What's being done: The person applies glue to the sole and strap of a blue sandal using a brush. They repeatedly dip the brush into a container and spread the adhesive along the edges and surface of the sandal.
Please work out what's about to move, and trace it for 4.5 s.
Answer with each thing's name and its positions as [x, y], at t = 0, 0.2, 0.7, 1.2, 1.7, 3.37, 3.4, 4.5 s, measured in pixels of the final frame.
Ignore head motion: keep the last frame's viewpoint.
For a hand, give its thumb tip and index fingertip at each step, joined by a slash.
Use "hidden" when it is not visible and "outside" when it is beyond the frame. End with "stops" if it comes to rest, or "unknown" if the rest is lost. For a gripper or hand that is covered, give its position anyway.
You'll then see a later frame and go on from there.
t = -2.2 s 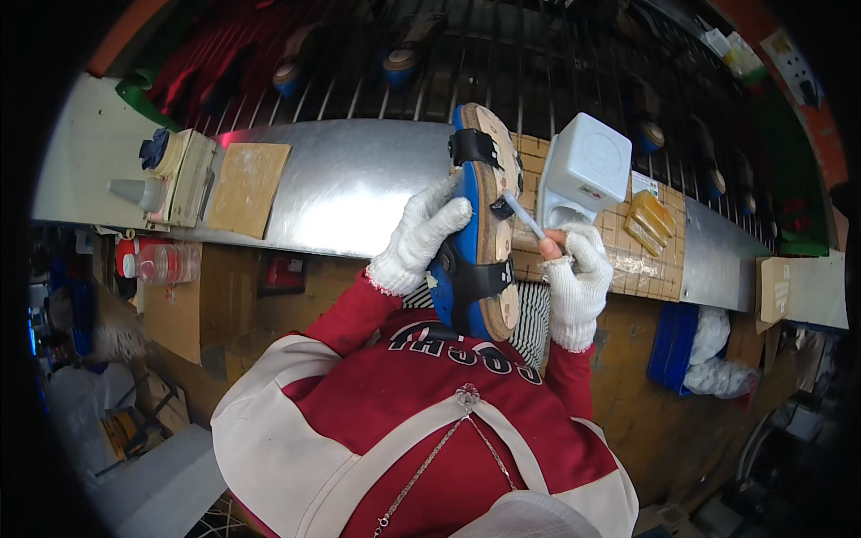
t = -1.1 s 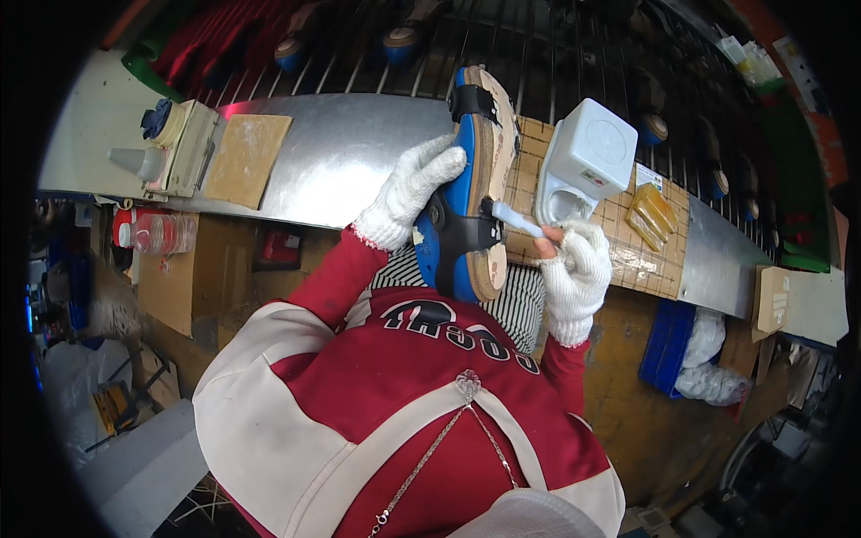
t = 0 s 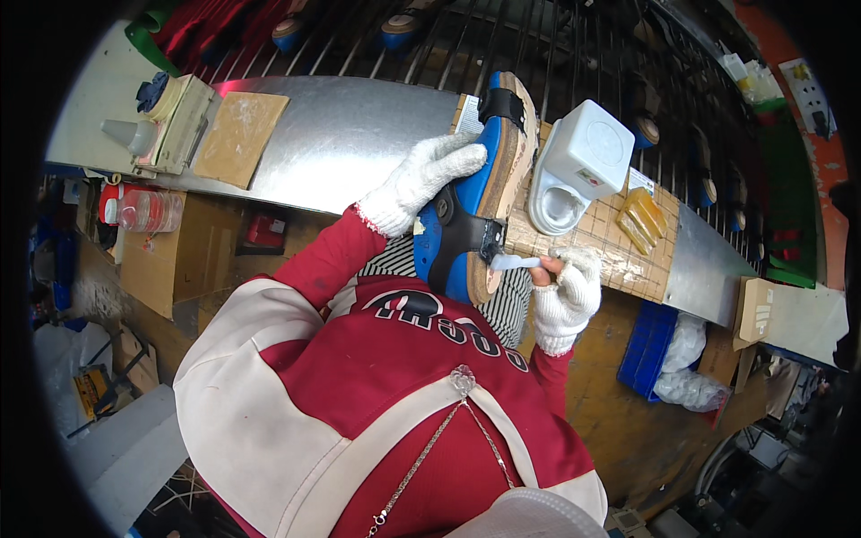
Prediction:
small white glue brush: [515, 262] [519, 237] [513, 214] [506, 234] [508, 224] [562, 129] [564, 128] [659, 174]
black-strapped sandal on blue last: [482, 188] [479, 187] [464, 182] [441, 172] [446, 168] [453, 190] [455, 186] [509, 53]
left hand: [482, 152]/[486, 142] [478, 146]/[488, 139] [443, 137]/[471, 140] [434, 136]/[438, 128] [439, 127]/[450, 126] [402, 135]/[468, 159] [401, 134]/[469, 158] [484, 65]/[504, 82]
right hand: [525, 267]/[542, 256] [535, 255]/[551, 246] [527, 241]/[528, 231] [529, 261]/[534, 250] [530, 248]/[540, 235] [567, 180]/[576, 180] [576, 174]/[584, 174] [649, 205]/[640, 200]

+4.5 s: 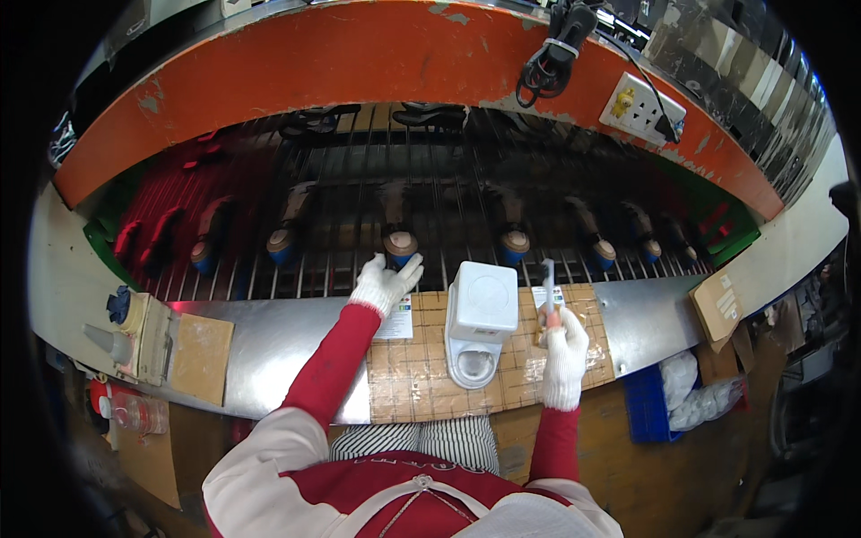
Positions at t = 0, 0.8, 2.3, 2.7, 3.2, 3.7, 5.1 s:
small white glue brush: [549, 286] [553, 206] [493, 362] [506, 369] [475, 379] [455, 336] [451, 411]
black-strapped sandal on blue last: [397, 231] [368, 245] stops
black-strapped sandal on blue last: [513, 229] [523, 234] [286, 399] [355, 394] [417, 384] [407, 393] [397, 377]
left hand: [379, 253]/[402, 259] [375, 322]/[412, 313] [326, 400]/[317, 350] [351, 374]/[312, 340] [415, 373]/[409, 374] [410, 395]/[411, 399] [399, 350]/[391, 350]
right hand: [550, 318]/[543, 317] [536, 218]/[538, 221] [516, 382]/[520, 377] [526, 375]/[523, 380] [500, 396]/[511, 388] [477, 364]/[483, 348] [474, 418]/[481, 407]

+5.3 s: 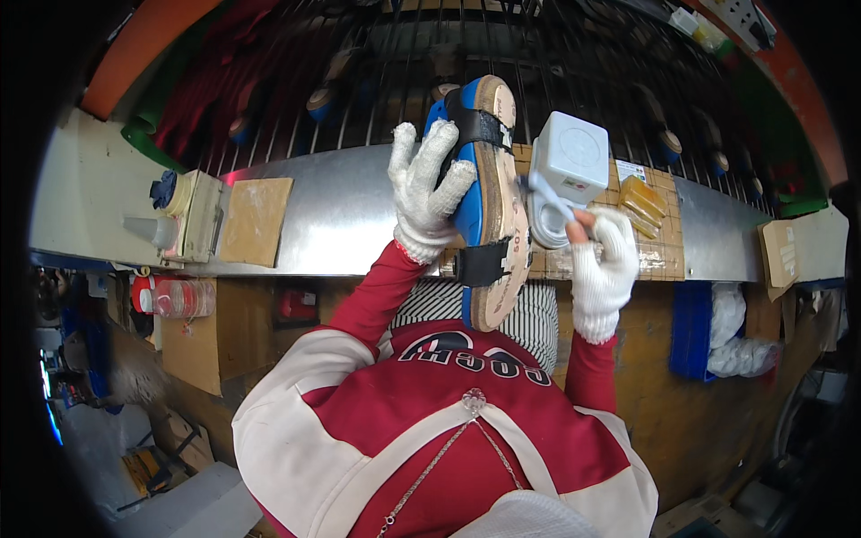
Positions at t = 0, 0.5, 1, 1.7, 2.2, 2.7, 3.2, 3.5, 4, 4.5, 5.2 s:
small white glue brush: [552, 198] [526, 247] [528, 207] [543, 233] [545, 211] [561, 185] [544, 165] [554, 189] [577, 238] [571, 230] [548, 205]
black-strapped sandal on blue last: [487, 202] [474, 201] [475, 202] [481, 193] [485, 187] [500, 170] [501, 221] [509, 246] [500, 234] [432, 221] [495, 226]
left hand: [488, 186]/[477, 160] [466, 190]/[454, 144] [464, 188]/[458, 147] [469, 182]/[466, 129] [467, 181]/[461, 123] [486, 215]/[470, 133] [500, 297]/[515, 239] [502, 313]/[529, 264] [467, 220]/[508, 204] [447, 224]/[459, 218] [485, 214]/[494, 193]
right hand: [566, 227]/[573, 217] [542, 276]/[543, 269] [551, 234]/[556, 225] [557, 259]/[557, 250] [559, 238]/[564, 227] [568, 213]/[576, 199] [554, 188]/[560, 175] [562, 203]/[565, 191] [594, 257]/[596, 251] [595, 254]/[599, 247] [573, 233]/[583, 223]

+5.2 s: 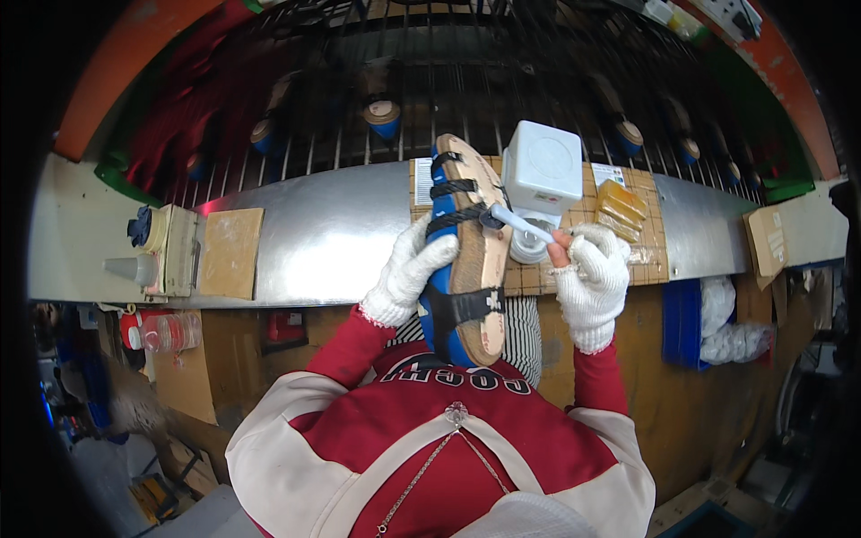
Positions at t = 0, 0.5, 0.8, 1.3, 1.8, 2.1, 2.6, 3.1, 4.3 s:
small white glue brush: [519, 223] [486, 187] [482, 165] [503, 206] [506, 226] [499, 242] [501, 252] [496, 199] [496, 275]
black-strapped sandal on blue last: [465, 250] [447, 256] [447, 255] [446, 255] [449, 248] [442, 235] [433, 229] [437, 237] [423, 233]
left hand: [453, 240]/[463, 213] [451, 262]/[447, 226] [452, 268]/[444, 227] [450, 250]/[451, 217] [440, 226]/[451, 206] [434, 214]/[441, 193] [422, 202]/[439, 183] [424, 212]/[438, 195] [412, 209]/[408, 192]
right hand: [547, 250]/[557, 240] [516, 214]/[526, 204] [515, 193]/[523, 180] [530, 225]/[537, 210] [536, 243]/[544, 229] [534, 258]/[539, 246] [526, 260]/[535, 246] [531, 222]/[539, 212] [522, 293]/[528, 283]

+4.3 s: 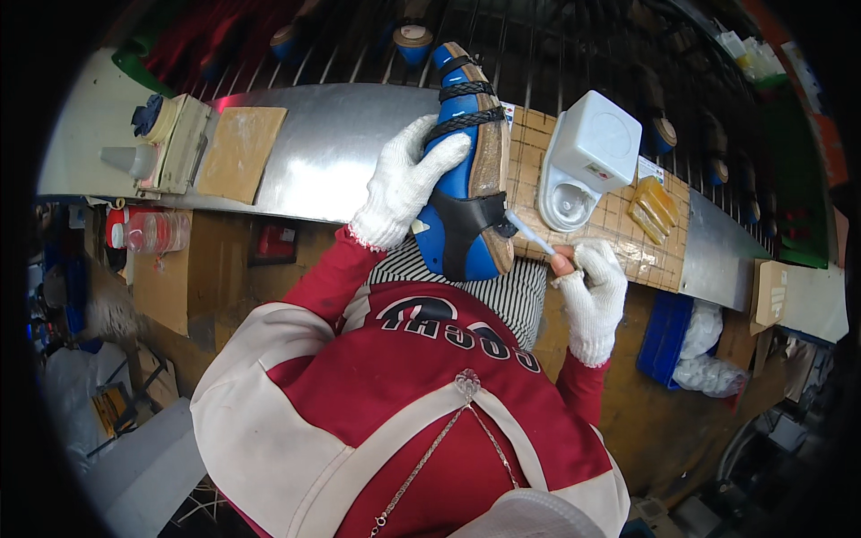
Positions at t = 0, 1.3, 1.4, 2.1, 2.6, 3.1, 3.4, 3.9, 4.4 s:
small white glue brush: [529, 234] [530, 222] [532, 216] [528, 207] [485, 206] [503, 219] [523, 169] [512, 135] [638, 148]
black-strapped sandal on blue last: [467, 168] [467, 172] [467, 172] [465, 180] [425, 216] [445, 161] [451, 174] stops
left hand: [466, 139]/[459, 123] [474, 141]/[468, 124] [473, 140]/[469, 125] [454, 121]/[486, 140] [455, 217]/[471, 199] [421, 120]/[445, 110] [451, 145]/[450, 131] [448, 155]/[442, 139] [422, 126]/[453, 132]
right hand: [552, 259]/[558, 252] [559, 248]/[567, 238] [563, 242]/[571, 230] [546, 225]/[553, 207] [512, 214]/[517, 196] [527, 242]/[537, 231] [548, 200]/[549, 197] [458, 211]/[520, 184] [574, 187]/[599, 180]

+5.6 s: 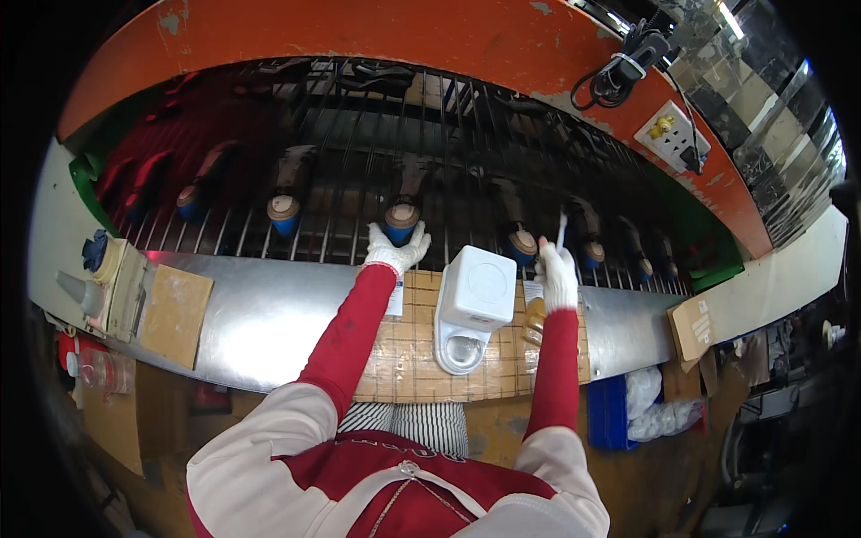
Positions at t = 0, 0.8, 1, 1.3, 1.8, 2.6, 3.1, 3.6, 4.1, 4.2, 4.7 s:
small white glue brush: [561, 231] [531, 207] [569, 184] [619, 237] [494, 356] [479, 346] [487, 350] [449, 357] [451, 304] [454, 299] [445, 321]
black-strapped sandal on blue last: [405, 208] [389, 199] stops
black-strapped sandal on blue last: [518, 230] [509, 215] [524, 213] [515, 232] [328, 363] [291, 358] [364, 376] [401, 370] [391, 374] stops
left hand: [370, 220]/[409, 236] [391, 231]/[428, 240] [388, 228]/[424, 236] [405, 280]/[439, 266] [335, 403]/[333, 333] [331, 382]/[294, 309] [384, 396]/[369, 347] [399, 363]/[390, 347] [386, 365]/[389, 364] [384, 365]/[389, 364] [391, 366]/[393, 358]
right hand: [542, 244]/[544, 257] [516, 228]/[533, 229] [551, 202]/[551, 202] [578, 260]/[578, 247] [508, 369]/[515, 373] [498, 367]/[502, 360] [504, 363]/[498, 369] [470, 376]/[476, 368] [467, 331]/[475, 320] [472, 327]/[481, 316] [471, 340]/[478, 327]

